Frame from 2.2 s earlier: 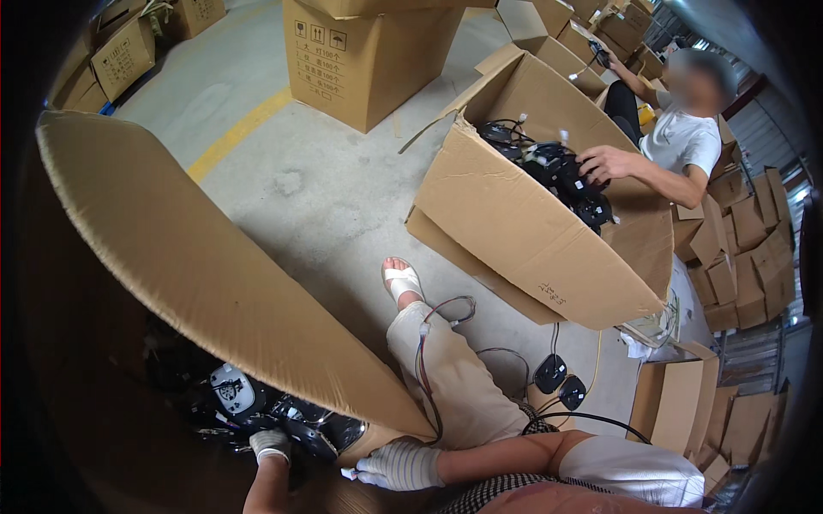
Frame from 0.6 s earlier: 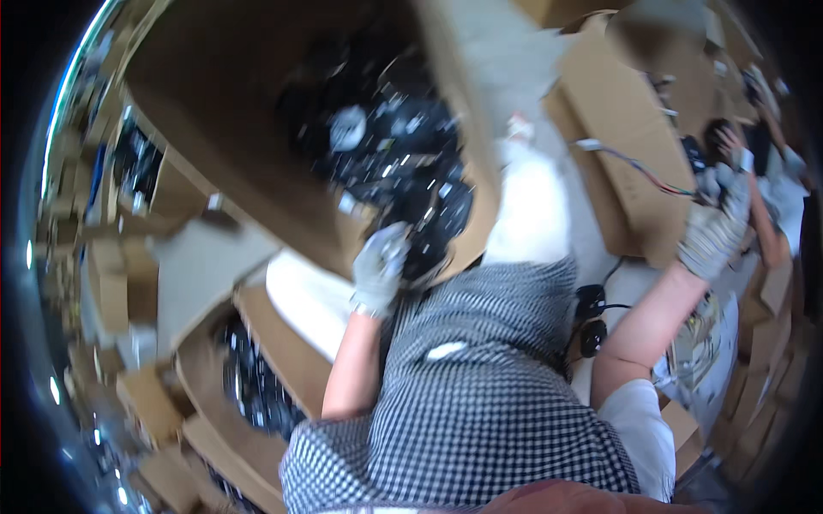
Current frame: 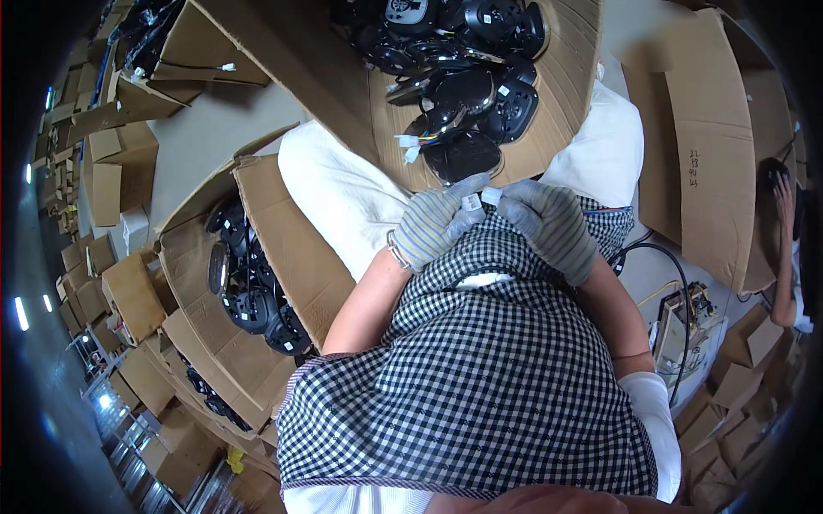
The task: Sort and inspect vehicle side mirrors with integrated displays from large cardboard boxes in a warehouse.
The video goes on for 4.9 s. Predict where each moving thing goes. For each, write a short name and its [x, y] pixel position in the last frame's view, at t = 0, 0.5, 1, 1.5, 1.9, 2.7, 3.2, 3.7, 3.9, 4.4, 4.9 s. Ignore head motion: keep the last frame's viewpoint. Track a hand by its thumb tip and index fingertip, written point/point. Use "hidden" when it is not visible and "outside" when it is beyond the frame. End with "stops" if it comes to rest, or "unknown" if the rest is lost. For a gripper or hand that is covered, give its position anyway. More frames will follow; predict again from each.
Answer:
multicolored test cable with white plug: [491, 197] [507, 229] [522, 232] [505, 142] [505, 139] [501, 159] [512, 209] [532, 133] [514, 144] [463, 175] [508, 164]
bunch of black display mirrors with cables: [463, 157] [468, 157] [483, 165] [479, 162] [472, 152] [471, 144] [490, 153] [488, 145] [466, 127] [483, 129] [476, 132]
left hand: [484, 214]/[483, 176] [489, 241]/[495, 214] [505, 244]/[504, 233] [501, 235]/[500, 224] [484, 198]/[486, 182] [469, 171]/[486, 188] [493, 213]/[492, 213] [506, 207]/[502, 204] [497, 205]/[505, 196] [444, 175]/[452, 151] [483, 189]/[490, 170]
right hand: [505, 204]/[505, 199] [509, 226]/[511, 224] [518, 230]/[522, 230] [514, 142]/[518, 138] [510, 154]/[505, 147] [520, 161]/[514, 152] [526, 216]/[524, 212] [533, 151]/[534, 147] [460, 156]/[445, 137] [468, 189]/[463, 185] [526, 173]/[526, 177]

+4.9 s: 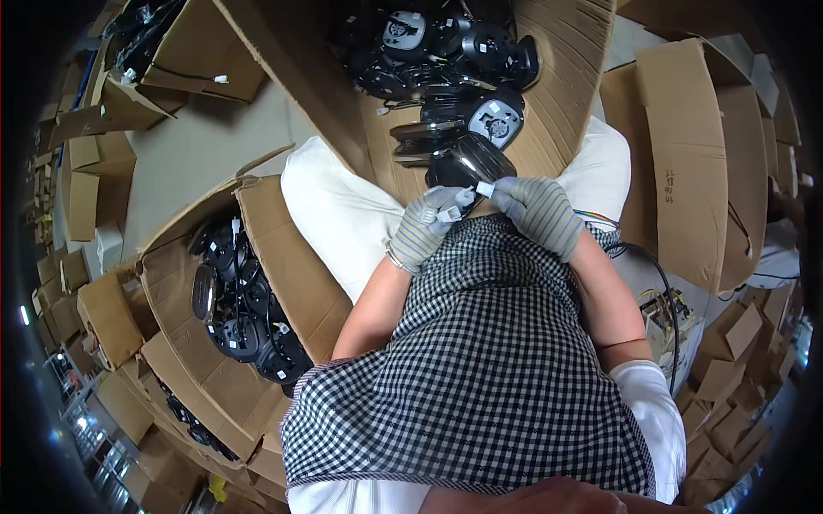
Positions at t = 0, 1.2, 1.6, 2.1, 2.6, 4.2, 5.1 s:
multicolored test cable with white plug: [485, 189] [486, 249] [446, 85] [428, 84] [556, 133] [568, 113] [555, 121]
bunch of black display mirrors with cables: [457, 161] [455, 177] [451, 171] [451, 164] [441, 160] [454, 156] [443, 141]
left hand: [463, 212]/[468, 194] [476, 256]/[479, 248] [483, 239]/[489, 227] [483, 235]/[490, 220] [394, 175]/[403, 155] [457, 217]/[460, 208] [425, 185]/[425, 167]
right hand: [502, 196]/[501, 200] [506, 250]/[499, 254] [453, 92]/[461, 107] [436, 88]/[445, 92] [482, 201]/[487, 204] [476, 107]/[473, 113] [463, 170]/[465, 174]

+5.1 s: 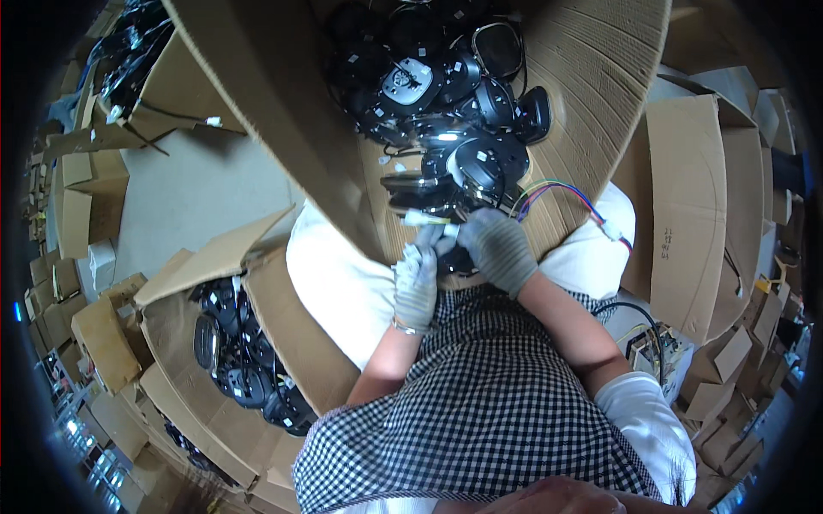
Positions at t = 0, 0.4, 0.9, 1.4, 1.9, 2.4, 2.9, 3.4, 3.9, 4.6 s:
multicolored test cable with white plug: [559, 185] [568, 213] [581, 202] [584, 214] [601, 224] [479, 102] [561, 165] [553, 182] [566, 220] [561, 224]
bunch of black display mirrors with cables: [447, 206] [456, 226] [464, 228] [467, 225] [462, 208] [464, 210] [452, 214] [458, 219] [460, 214] [457, 220]
left hand: [430, 253]/[429, 230] [454, 263]/[457, 240] [478, 290]/[488, 275] [471, 304]/[479, 293] [468, 286]/[478, 266] [472, 295]/[481, 280] [454, 252]/[458, 234] [471, 282]/[480, 270] [469, 273]/[479, 256] [477, 303]/[477, 295]
right hand: [466, 235]/[468, 237] [500, 270]/[495, 269] [502, 291]/[502, 288] [496, 308]/[503, 308] [516, 214]/[509, 217] [478, 106]/[490, 111] [494, 207]/[491, 199] [484, 271]/[477, 264] [513, 286]/[510, 292] [505, 301]/[507, 304]

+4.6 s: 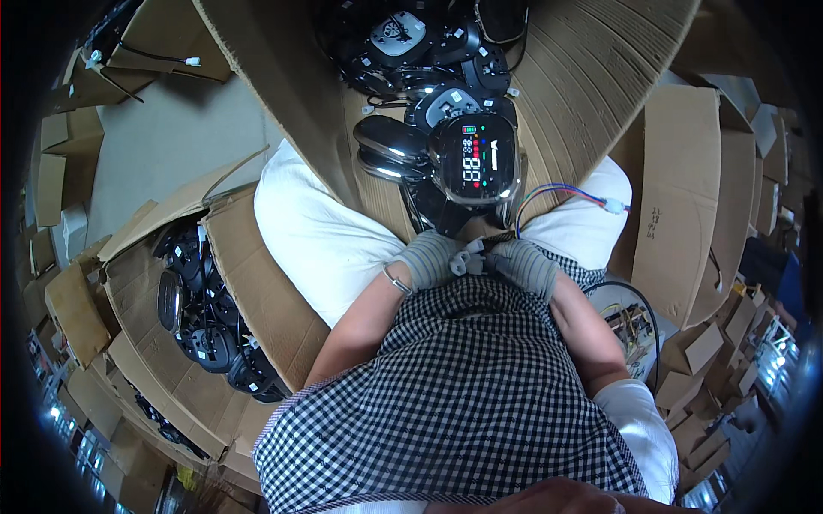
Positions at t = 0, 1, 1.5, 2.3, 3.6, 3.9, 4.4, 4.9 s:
multicolored test cable with white plug: [553, 188] [518, 47] [574, 202] [575, 232] [586, 242] [571, 240] [555, 245] [455, 216]
bunch of black display mirrors with cables: [444, 173] [452, 171] [432, 155] [440, 152] [509, 171] [144, 255] [196, 301] [201, 317]
left hand: [458, 262]/[458, 254] [439, 243]/[446, 231] [388, 198]/[391, 167] [432, 207]/[430, 207] [424, 46]/[379, 24] unknown
right hand: [489, 261]/[489, 266] [510, 53]/[503, 54] [472, 201]/[479, 198] [484, 237]/[490, 235] [506, 265]/[502, 258] [482, 260]/[481, 251] [474, 251]/[478, 243] [463, 219]/[470, 223]

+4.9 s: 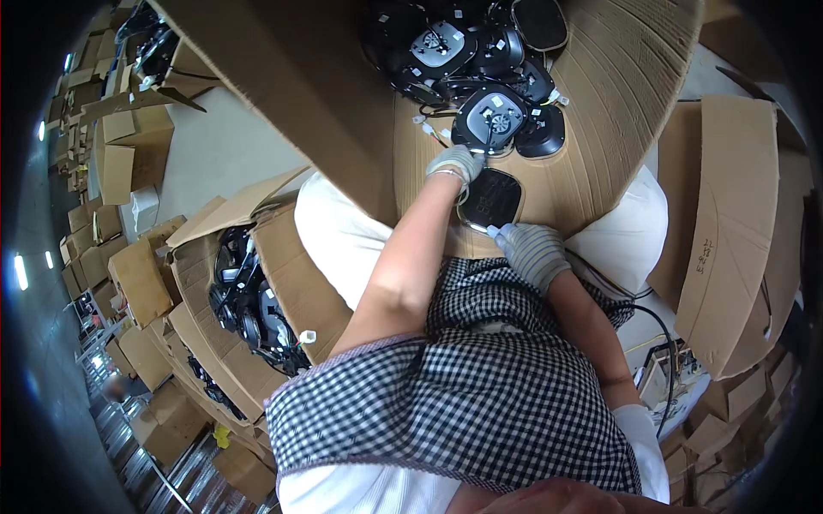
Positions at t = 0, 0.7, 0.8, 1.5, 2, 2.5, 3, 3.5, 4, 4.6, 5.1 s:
multicolored test cable with white plug: [494, 231] [474, 206] [479, 212] [491, 280] [493, 288] [499, 288] [489, 281] [489, 275] [546, 252] [611, 223] [601, 234]
black chrome-rimmed display mirror: [490, 199] [509, 155] [498, 180] [464, 192] [468, 185] [471, 185] [470, 187] [474, 188] [471, 185] [467, 167] [445, 190]
black chrome-rimmed display mirror: [491, 118] [491, 118] [491, 118] [491, 118] [491, 118] [491, 118] [491, 118] [491, 118] [491, 118] [517, 157] [508, 181]
left hand: [480, 154]/[465, 156] [449, 128]/[447, 113] [464, 166]/[462, 136] [497, 261]/[504, 230] [494, 269]/[489, 256] [483, 283]/[486, 262] [481, 282]/[487, 265] [487, 283]/[492, 271] [506, 279]/[510, 269] [473, 212]/[477, 194] [485, 231]/[493, 211]
right hand: [501, 235]/[510, 238] [482, 220]/[479, 213] [486, 222]/[478, 213] [496, 288]/[499, 286] [489, 289]/[511, 294] [503, 295]/[517, 297] [495, 285]/[502, 286] [496, 279]/[502, 279] [487, 150]/[488, 149] [501, 190]/[493, 173] [497, 239]/[492, 232]

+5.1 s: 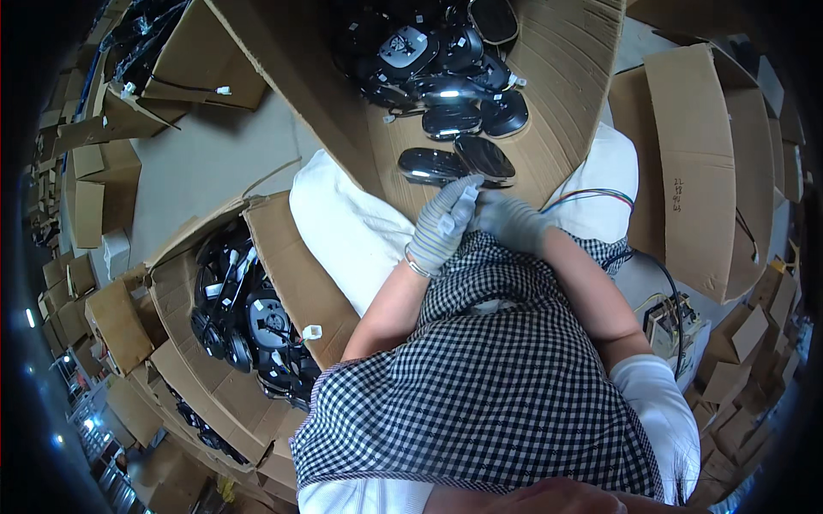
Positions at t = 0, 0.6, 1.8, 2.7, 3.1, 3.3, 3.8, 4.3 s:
multicolored test cable with white plug: [579, 194] [596, 218] [589, 133] [565, 138] [589, 152] [602, 147] [607, 187] [597, 217]
black chrome-rimmed display mirror: [430, 166] [428, 155] [422, 149] [410, 161] [413, 163] [415, 152] [419, 157] [412, 163]
black chrome-rimmed display mirror: [450, 90] [450, 90] [437, 106] [438, 125] [433, 124] [430, 88] [442, 96] [442, 145]
left hand: [472, 201]/[476, 183] [480, 219]/[484, 202] [476, 215]/[484, 198] [494, 213]/[497, 175] [474, 197]/[478, 173] [466, 198]/[473, 179] [481, 219]/[487, 199] [480, 252]/[486, 233]
right hand: [481, 219]/[474, 214] [507, 215]/[497, 227] [469, 110]/[473, 121] [500, 227]/[495, 219] [529, 191]/[519, 200] [513, 188]/[511, 198] [515, 209]/[511, 213] [502, 239]/[498, 241]

